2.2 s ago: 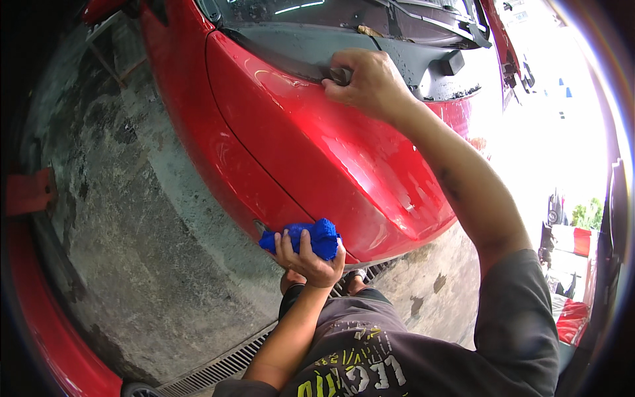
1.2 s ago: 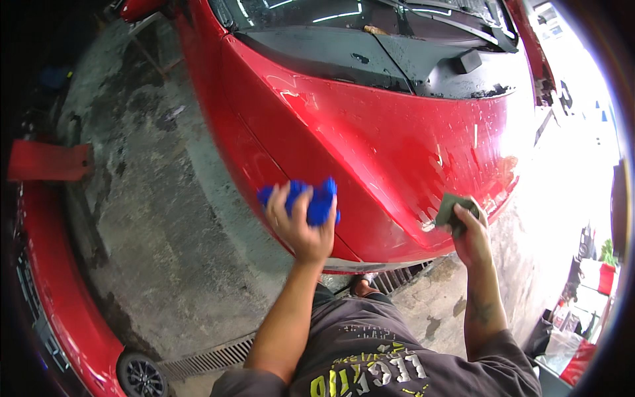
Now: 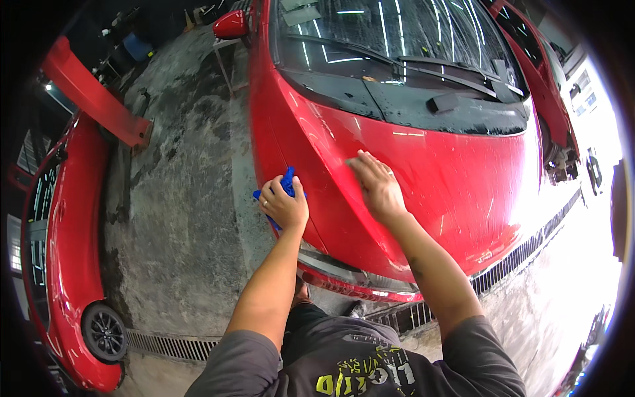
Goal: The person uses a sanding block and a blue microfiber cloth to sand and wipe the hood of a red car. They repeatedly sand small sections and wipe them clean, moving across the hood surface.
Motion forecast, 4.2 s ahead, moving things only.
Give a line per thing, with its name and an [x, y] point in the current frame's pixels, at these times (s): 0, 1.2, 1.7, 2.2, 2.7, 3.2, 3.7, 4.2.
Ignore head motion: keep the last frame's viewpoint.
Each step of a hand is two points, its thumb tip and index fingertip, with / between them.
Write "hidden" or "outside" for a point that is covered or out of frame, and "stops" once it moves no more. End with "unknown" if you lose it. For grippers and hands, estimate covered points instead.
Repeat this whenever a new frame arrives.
blue microfiber cloth: [281, 189] [275, 191] [277, 191] [283, 188] [280, 190] [284, 189] [286, 184] [398, 175]
gray-green sanding block: [357, 168] [271, 94] [320, 128] [302, 113] [297, 111] [310, 148] [444, 298] [434, 311]
left hand: [295, 180]/[280, 178] [303, 195]/[285, 187] [303, 193]/[285, 186] [305, 192]/[288, 183] [305, 193]/[287, 185] [299, 188]/[282, 181] [293, 175]/[278, 177] [447, 283]/[439, 241]
right hand: [361, 180]/[355, 159] [273, 103]/[272, 87] [331, 141]/[320, 124] [317, 128]/[305, 111] [307, 129]/[299, 107] [318, 169]/[316, 144] [439, 311]/[443, 300] [433, 313]/[436, 307]

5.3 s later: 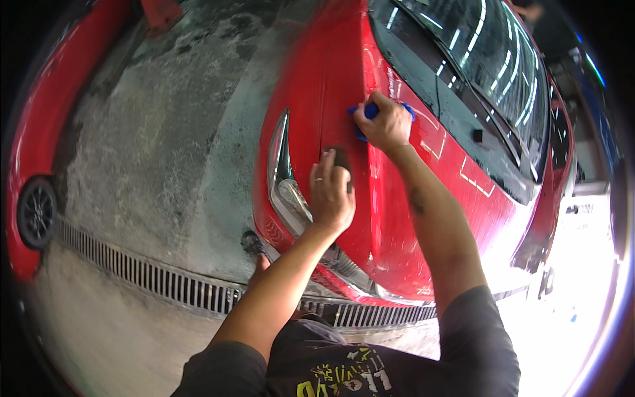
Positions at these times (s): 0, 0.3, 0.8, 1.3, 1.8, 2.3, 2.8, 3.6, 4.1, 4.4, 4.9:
blue microfiber cloth: [379, 115] [409, 111] [429, 121] [424, 117] [420, 115] [430, 122] [428, 123] [433, 138] [426, 129] [426, 129] [433, 126]
gray-green sanding block: [339, 165] [348, 209] [347, 192] [338, 115] [333, 86] [362, 150] [342, 165] [347, 74] [344, 21] [331, 137] [344, 169]
left hand: [347, 184]/[345, 176] [364, 225]/[348, 195] [355, 211]/[346, 179] [351, 134]/[334, 104] [345, 106]/[328, 83] [374, 173]/[359, 139] [349, 188]/[340, 156] [347, 90]/[348, 64] [351, 38]/[344, 22] [331, 164]/[335, 129] [352, 147]/[348, 161]
right hand: [358, 105]/[372, 109] [389, 121]/[395, 109] [407, 128]/[415, 119] [401, 125]/[410, 115] [398, 122]/[406, 112] [407, 129]/[416, 119] [407, 129]/[415, 120] [407, 144]/[418, 133] [397, 135]/[405, 120] [394, 124]/[404, 112] [374, 168]/[368, 147]

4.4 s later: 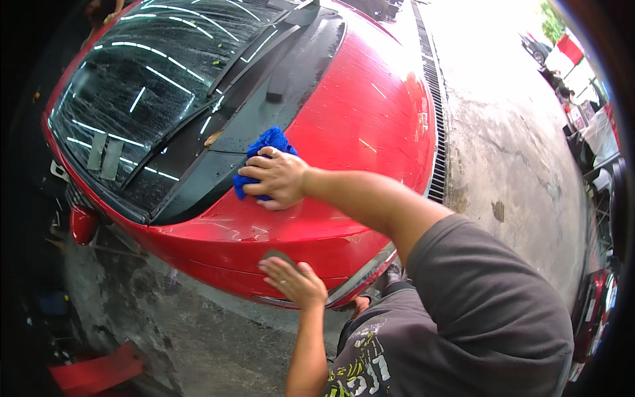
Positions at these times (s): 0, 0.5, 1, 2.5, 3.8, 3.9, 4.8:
blue microfiber cloth: [264, 162] [264, 168] [264, 168] [265, 214] [327, 195] [333, 192] [269, 192]
gray-green sanding block: [277, 261] [314, 272] [397, 235] hidden [417, 199] [421, 198] [406, 260]
left hand: [302, 262]/[268, 257] [296, 270]/[304, 261] [276, 193]/[275, 142] [274, 225]/[259, 217] [344, 218]/[339, 204] [351, 212]/[346, 201] [286, 205]/[282, 189]
right hand: [262, 203]/[248, 191] [316, 256]/[291, 243] [389, 242]/[389, 233] [299, 237]/[325, 228] [415, 199]/[418, 192] [419, 200]/[421, 192] [412, 266]/[417, 253]

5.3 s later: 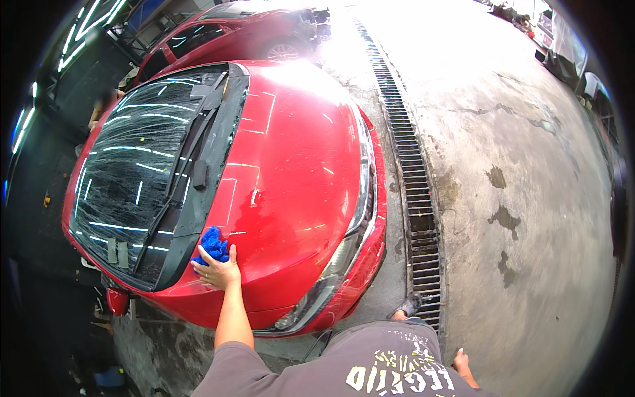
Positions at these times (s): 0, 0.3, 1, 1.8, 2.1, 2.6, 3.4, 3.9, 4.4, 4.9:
blue microfiber cloth: [211, 248] [256, 230] [263, 213] [324, 108] [327, 99] [310, 61] [328, 54] [340, 71] [326, 52] [281, 28]
gray-green sanding block: [438, 248] [468, 236] [514, 213] [480, 89] [437, 67] [409, 45] [327, 54] [326, 50] [324, 47] [277, 29]
left hand: [232, 247]/[196, 246] [278, 230]/[238, 230] [274, 210]/[249, 227] [333, 108]/[313, 115] [336, 100]/[321, 104] [319, 65]/[308, 61] [337, 60]/[335, 66] [370, 44]/[373, 49] [349, 49]/[351, 55] [281, 35]/[279, 47]
right hand: [461, 346]/[458, 354] [514, 276]/[512, 282] [514, 204]/[515, 215] [475, 84]/[480, 91] [434, 61]/[437, 69] [405, 39]/[411, 48] [329, 55]/[324, 55] [343, 76]/[342, 77] [324, 50]/[324, 51] [278, 29]/[276, 35]

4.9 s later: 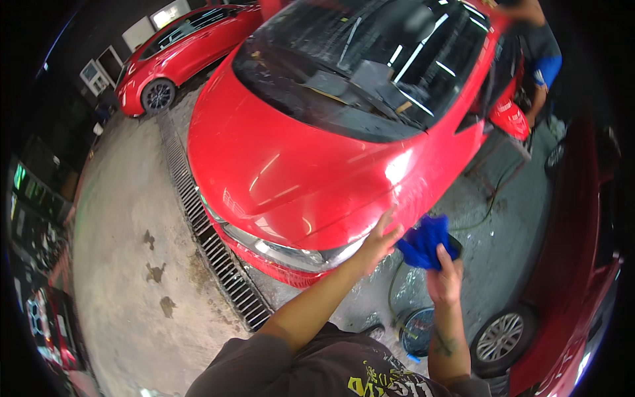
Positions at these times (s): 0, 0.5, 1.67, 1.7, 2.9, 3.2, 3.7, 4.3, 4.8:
blue microfiber cloth: [425, 243] [291, 159] [358, 144] [368, 147] [329, 142] [331, 147] [305, 148] [269, 128] [299, 132]
gray-green sanding block: [451, 247] [363, 157] [411, 165] [422, 174] [429, 179] [358, 189] [255, 203] [254, 208] [220, 156]
left hand: [396, 221]/[393, 209] [323, 185]/[318, 160] [387, 176]/[387, 153] [399, 178]/[400, 156] [366, 151]/[347, 131] [355, 192]/[350, 188] [261, 213]/[253, 209] [276, 212]/[256, 204] [231, 159]/[219, 155]
right hand: [441, 246]/[435, 231] [359, 168]/[362, 144] [401, 175]/[409, 157] [413, 183]/[421, 166] [447, 177]/[432, 175] [370, 180]/[353, 188] [324, 180]/[307, 155] [286, 146]/[284, 127] [311, 159]/[316, 137]

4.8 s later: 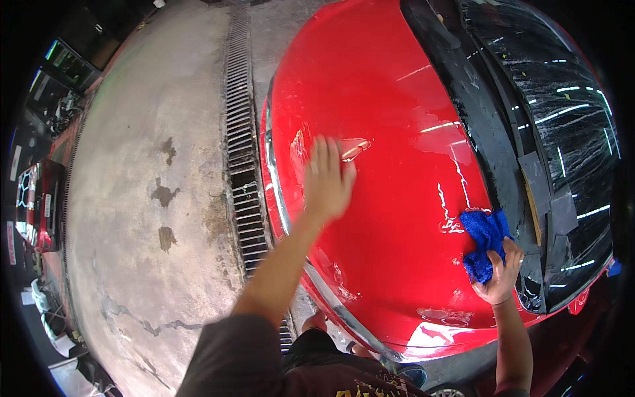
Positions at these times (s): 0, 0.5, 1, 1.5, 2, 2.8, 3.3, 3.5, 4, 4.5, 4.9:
gray-green sanding block: [332, 146] [310, 140] hidden hidden hidden hidden hidden hidden hidden hidden hidden
left hand: [351, 166]/[330, 141] [333, 156]/[308, 134] [375, 152]/[345, 116] [393, 123]/[366, 92] [408, 121]/[383, 89] [446, 219]/[443, 165] [442, 226]/[438, 175] [425, 88]/[403, 61] [443, 106]/[423, 77] [425, 116]/[410, 87] [386, 113]/[379, 86]
right hand: [471, 277]/[490, 250] [469, 276]/[490, 250] [468, 275]/[486, 251] [465, 276]/[483, 251] [464, 276]/[483, 252] [467, 279]/[485, 257] [467, 281]/[482, 259] [464, 269]/[476, 249] [466, 268]/[477, 246] [470, 260]/[487, 247] [475, 261]/[491, 248]

